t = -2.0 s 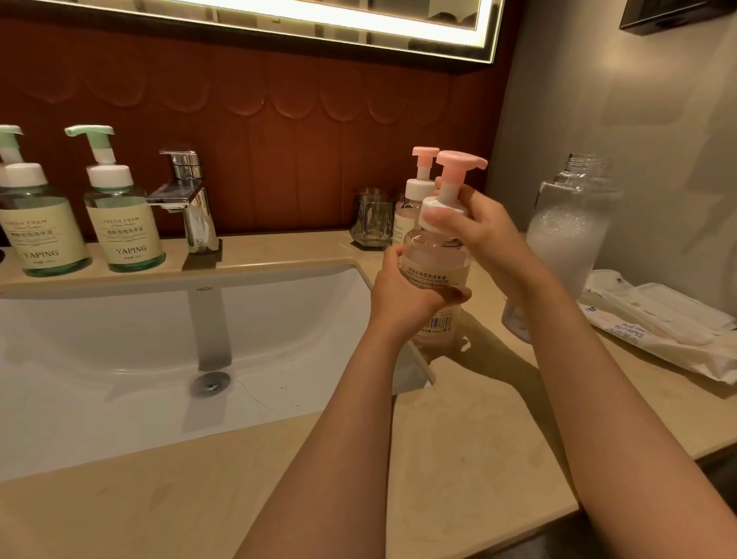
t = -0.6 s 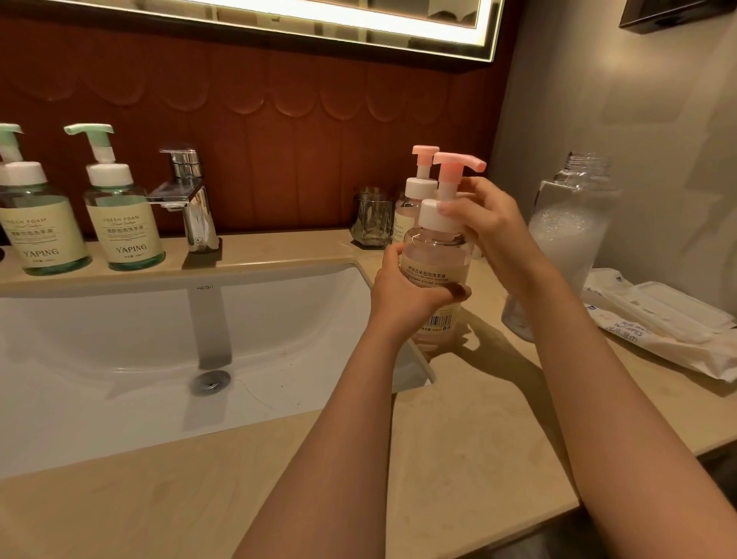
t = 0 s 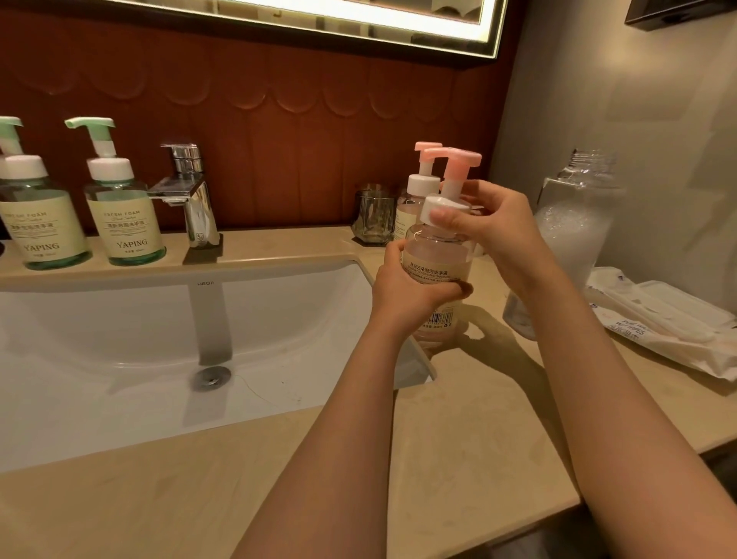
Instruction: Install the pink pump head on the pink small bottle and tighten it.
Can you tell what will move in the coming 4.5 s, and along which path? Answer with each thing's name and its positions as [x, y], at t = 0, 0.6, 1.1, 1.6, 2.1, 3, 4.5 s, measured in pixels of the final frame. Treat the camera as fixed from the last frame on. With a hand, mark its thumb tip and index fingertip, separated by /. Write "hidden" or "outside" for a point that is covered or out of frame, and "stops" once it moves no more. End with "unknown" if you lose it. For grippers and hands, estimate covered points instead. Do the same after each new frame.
left hand: [468, 282]/[420, 239] [468, 281]/[419, 237] [469, 283]/[420, 239] [468, 282]/[419, 238] [467, 281]/[416, 238] [467, 281]/[418, 238] [471, 242]/[437, 187]
right hand: [428, 210]/[437, 183] [430, 215]/[435, 180] [430, 204]/[443, 175] [426, 207]/[444, 176] [418, 208]/[452, 181] [435, 210]/[446, 178] [449, 204]/[451, 181]

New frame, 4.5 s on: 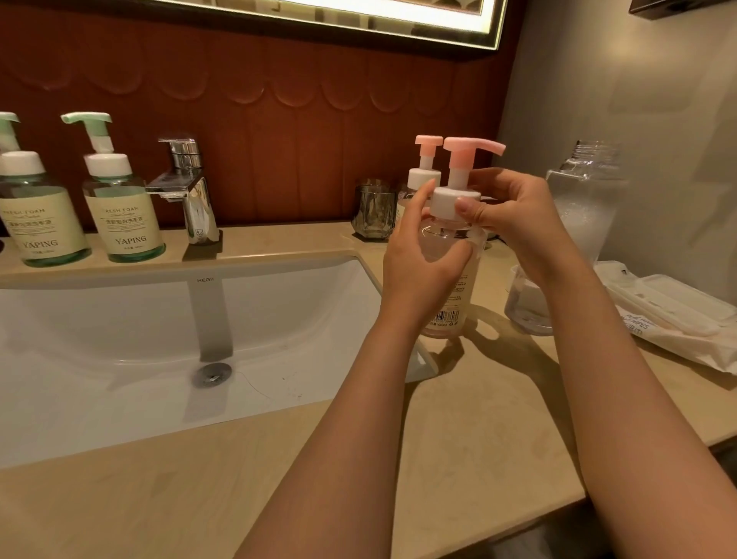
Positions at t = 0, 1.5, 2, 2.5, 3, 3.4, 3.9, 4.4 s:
left hand: [473, 236]/[438, 180] [476, 243]/[438, 198] stops
right hand: [449, 198]/[452, 174] [434, 198]/[457, 162] [440, 196]/[452, 157] [435, 200]/[465, 154] [441, 192]/[459, 154] [436, 196]/[449, 171] [452, 194]/[449, 168] [435, 196]/[457, 176]

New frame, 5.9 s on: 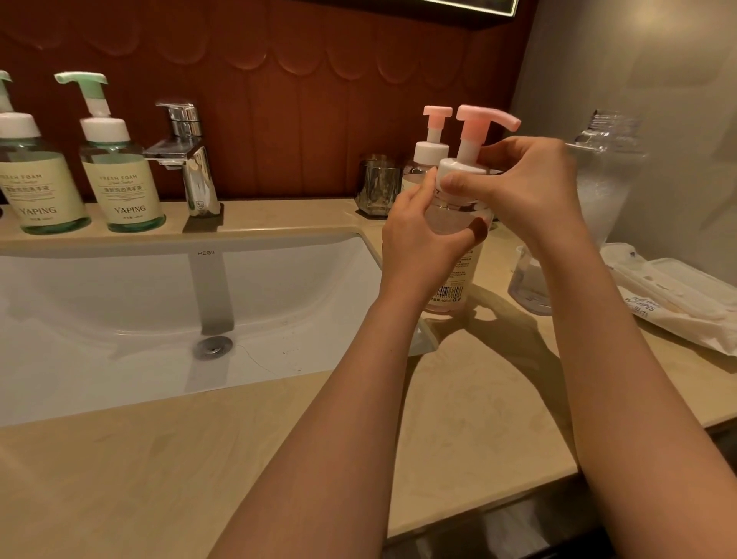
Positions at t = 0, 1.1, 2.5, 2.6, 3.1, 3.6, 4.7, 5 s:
small pink bottle: [453, 247] [453, 247] [451, 248] [452, 248] [451, 248] [451, 246] [435, 249] [434, 248]
pink pump head: [469, 150] [466, 149] [463, 148] [464, 149] [465, 149] [462, 148] [446, 150] [448, 149]
left hand: [481, 217]/[434, 165] [483, 217]/[436, 167] [485, 215]/[439, 169] [487, 214]/[438, 168] [486, 215]/[436, 165] [485, 215]/[434, 163] [456, 220]/[400, 192] [472, 229]/[408, 193]
right hand: [438, 168]/[468, 149] [440, 173]/[469, 149] [450, 160]/[475, 161] [458, 160]/[474, 155] [448, 161]/[461, 144] [458, 158]/[464, 143] [418, 167]/[461, 145] [428, 179]/[449, 147]

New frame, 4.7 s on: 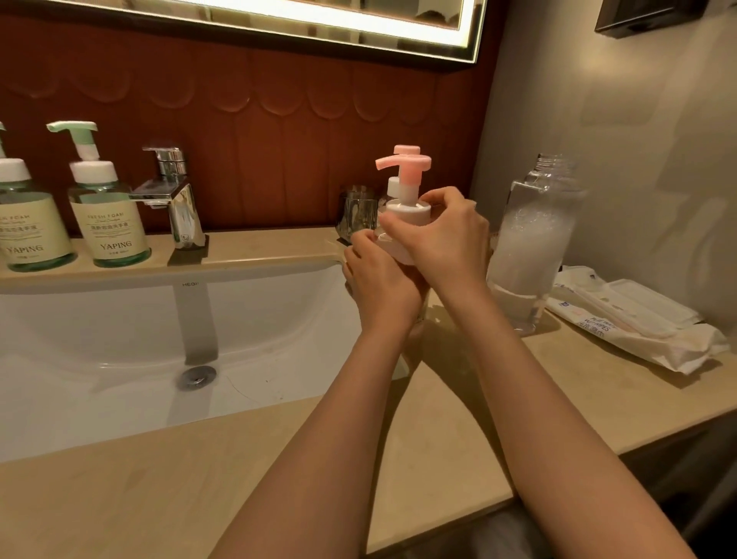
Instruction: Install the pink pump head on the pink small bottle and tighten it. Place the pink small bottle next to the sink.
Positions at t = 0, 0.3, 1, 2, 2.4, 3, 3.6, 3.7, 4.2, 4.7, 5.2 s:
small pink bottle: [403, 279] [403, 278] [410, 276] [403, 275] [356, 253] [257, 214] [246, 219] stops
pink pump head: [408, 191] [410, 191] [419, 194] [414, 197] [372, 173] [246, 152] [239, 159] stops
small pink bottle: [383, 214] [383, 214] [383, 214] [383, 214] [383, 214] [383, 214] [383, 214] [383, 214] [383, 214] [397, 232] [399, 253]
pink pump head: [402, 168] [402, 168] [402, 168] [402, 168] [402, 168] [402, 168] [402, 168] [402, 168] [402, 168] [405, 172] [397, 183]
left hand: [423, 252]/[371, 226] [438, 260]/[379, 227] [445, 263]/[386, 229] [437, 274]/[377, 242] [368, 261]/[352, 229] [254, 215]/[248, 198] [235, 211]/[217, 200] [234, 211]/[212, 199] [283, 199]/[286, 177] [362, 235]/[361, 204] [410, 228]/[383, 214]
right hand: [384, 206]/[423, 184] [393, 216]/[413, 186] [383, 211]/[406, 196] [380, 215]/[411, 196] [360, 277]/[357, 221] [244, 225]/[269, 194] [251, 240]/[267, 211] [258, 239]/[274, 210] [340, 201]/[329, 190] [379, 195]/[420, 183] [369, 203]/[410, 194]

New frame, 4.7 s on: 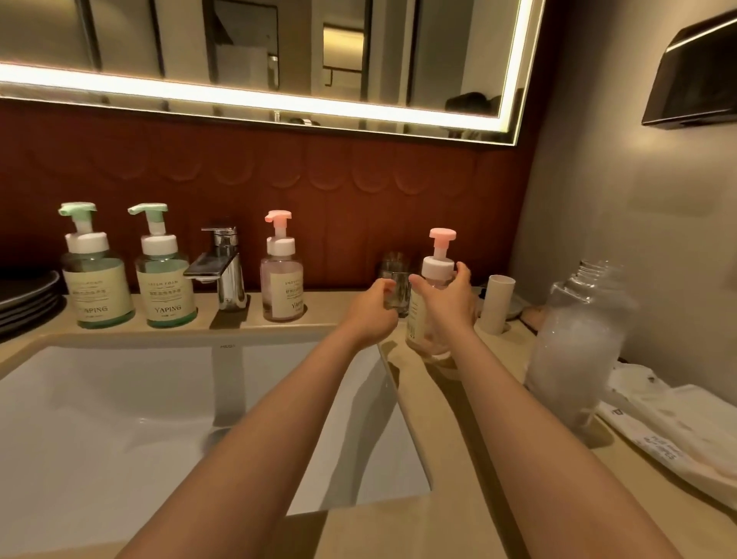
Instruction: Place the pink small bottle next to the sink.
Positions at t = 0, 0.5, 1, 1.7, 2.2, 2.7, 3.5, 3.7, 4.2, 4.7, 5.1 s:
small pink bottle: [428, 317] [427, 345] [430, 353] [428, 353] [427, 354] [426, 353] [425, 353] [426, 357] [448, 365] [343, 344] [318, 329]
pink pump head: [440, 254] [431, 271] [439, 276] [438, 276] [437, 276] [436, 274] [435, 273] [441, 266] [479, 231] [481, 226] [446, 302]
left hand: [393, 315]/[395, 281] [443, 315]/[416, 296] [460, 345]/[419, 306] [460, 348]/[416, 308] [456, 346]/[413, 310] [455, 344]/[414, 309] [456, 347]/[417, 310] [462, 352]/[413, 310] [487, 360]/[432, 313] [382, 335]/[324, 305] [352, 324]/[291, 298]
right hand: [413, 274]/[456, 262] [401, 288]/[444, 278] [405, 290]/[446, 266] [408, 290]/[454, 261] [418, 293]/[456, 261] [399, 292]/[439, 269] [400, 292]/[437, 268] [421, 279]/[454, 254] [457, 242]/[485, 223] [465, 225]/[500, 217] [438, 294]/[458, 301]

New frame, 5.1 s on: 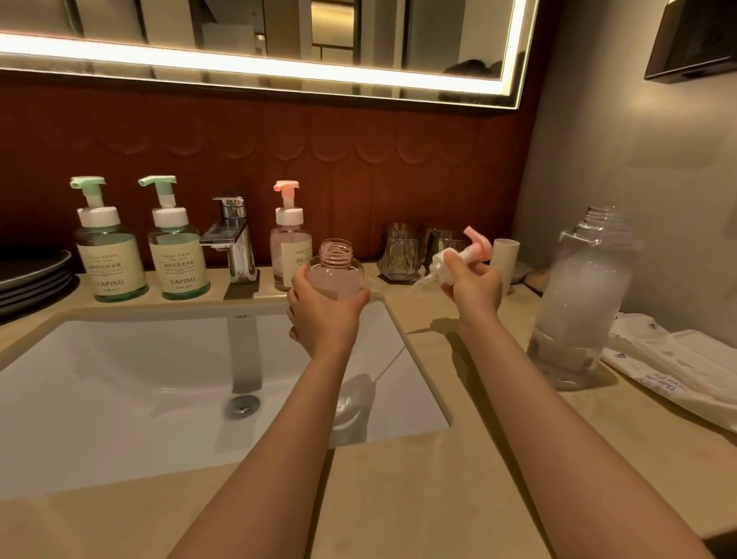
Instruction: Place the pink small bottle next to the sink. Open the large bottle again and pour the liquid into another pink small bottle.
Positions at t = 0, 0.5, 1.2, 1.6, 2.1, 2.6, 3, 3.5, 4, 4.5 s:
small pink bottle: [335, 288] [359, 287] [372, 270] [392, 245] [463, 282] [425, 262] [343, 285] [347, 310] [354, 322] [352, 325]
pink pump head: [456, 260] [444, 304] [439, 308] stops
large clear bottle: [582, 299] [582, 299] [582, 299] [582, 299] [582, 299] [539, 285] [460, 246] [460, 265] [468, 260] [468, 260]
left hand: [367, 284]/[306, 262] [394, 287]/[332, 253] [408, 276]/[344, 240] [435, 245]/[368, 212] [512, 283]/[438, 242] [469, 273]/[409, 224] [383, 300]/[323, 249] [380, 322]/[330, 272] [387, 333]/[338, 280] [385, 335]/[333, 281]
right hand: [449, 252]/[466, 260] [443, 285]/[451, 277] [448, 286]/[450, 289] [459, 284]/[466, 265] [584, 261]/[673, 230] [491, 264]/[547, 229] [422, 251]/[441, 190] [431, 274]/[428, 218] [446, 289]/[424, 233] [441, 291]/[421, 236]

